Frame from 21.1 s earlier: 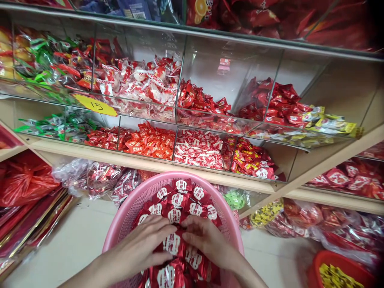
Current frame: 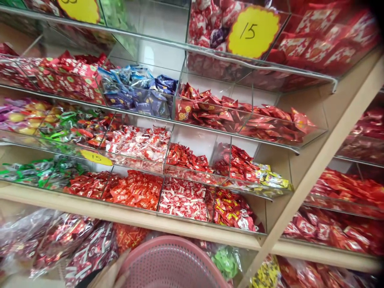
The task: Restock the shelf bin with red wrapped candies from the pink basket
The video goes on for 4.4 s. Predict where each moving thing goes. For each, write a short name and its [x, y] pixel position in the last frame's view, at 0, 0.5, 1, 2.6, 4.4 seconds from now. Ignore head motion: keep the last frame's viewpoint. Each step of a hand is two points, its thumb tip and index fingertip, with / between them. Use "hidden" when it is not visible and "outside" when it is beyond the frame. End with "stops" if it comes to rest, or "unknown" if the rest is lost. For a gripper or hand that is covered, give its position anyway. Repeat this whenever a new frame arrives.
pink plastic basket: [171, 274] hidden hidden outside [183, 258]
small red wrapped candy: hidden hidden [199, 160] [183, 279] [183, 279]

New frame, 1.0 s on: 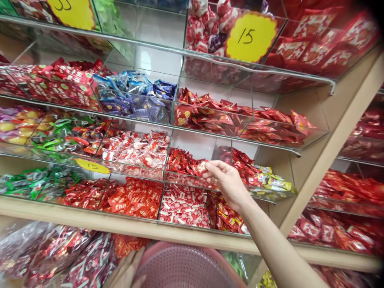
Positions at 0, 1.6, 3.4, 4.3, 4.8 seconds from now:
pink plastic basket: hidden outside [187, 271] outside outside
small red wrapped candy: [202, 167] outside stops
small red wrapped candy: hidden hidden [216, 205] [204, 254] [195, 262]
right hand: [206, 166]/[205, 166] [206, 240]/[203, 244] [220, 206]/[212, 187] [207, 251]/[202, 231] [200, 254]/[195, 257]

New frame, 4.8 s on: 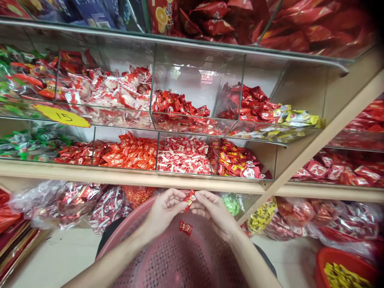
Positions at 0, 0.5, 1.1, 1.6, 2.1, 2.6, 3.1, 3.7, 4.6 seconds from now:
pink plastic basket: [180, 252] [180, 252] [170, 265] [169, 253] [178, 216] [182, 210] [180, 212] [178, 217] [182, 249]
small red wrapped candy: [190, 199] [191, 217] [181, 236] [181, 235] [178, 231] stops
left hand: [187, 203]/[184, 199] [185, 212]/[186, 212] [166, 207]/[162, 204] [176, 203]/[164, 204] [176, 203]/[171, 197] [170, 204]/[166, 197] [168, 205]/[164, 199] [169, 204]/[164, 199] [172, 204]/[165, 201]
right hand: [196, 194]/[192, 196] [191, 222]/[188, 217] [186, 240]/[188, 233] [181, 246]/[187, 229] [186, 221]/[187, 214] [198, 107]/[197, 101] [205, 109]/[197, 102] [198, 103]/[195, 85] unknown

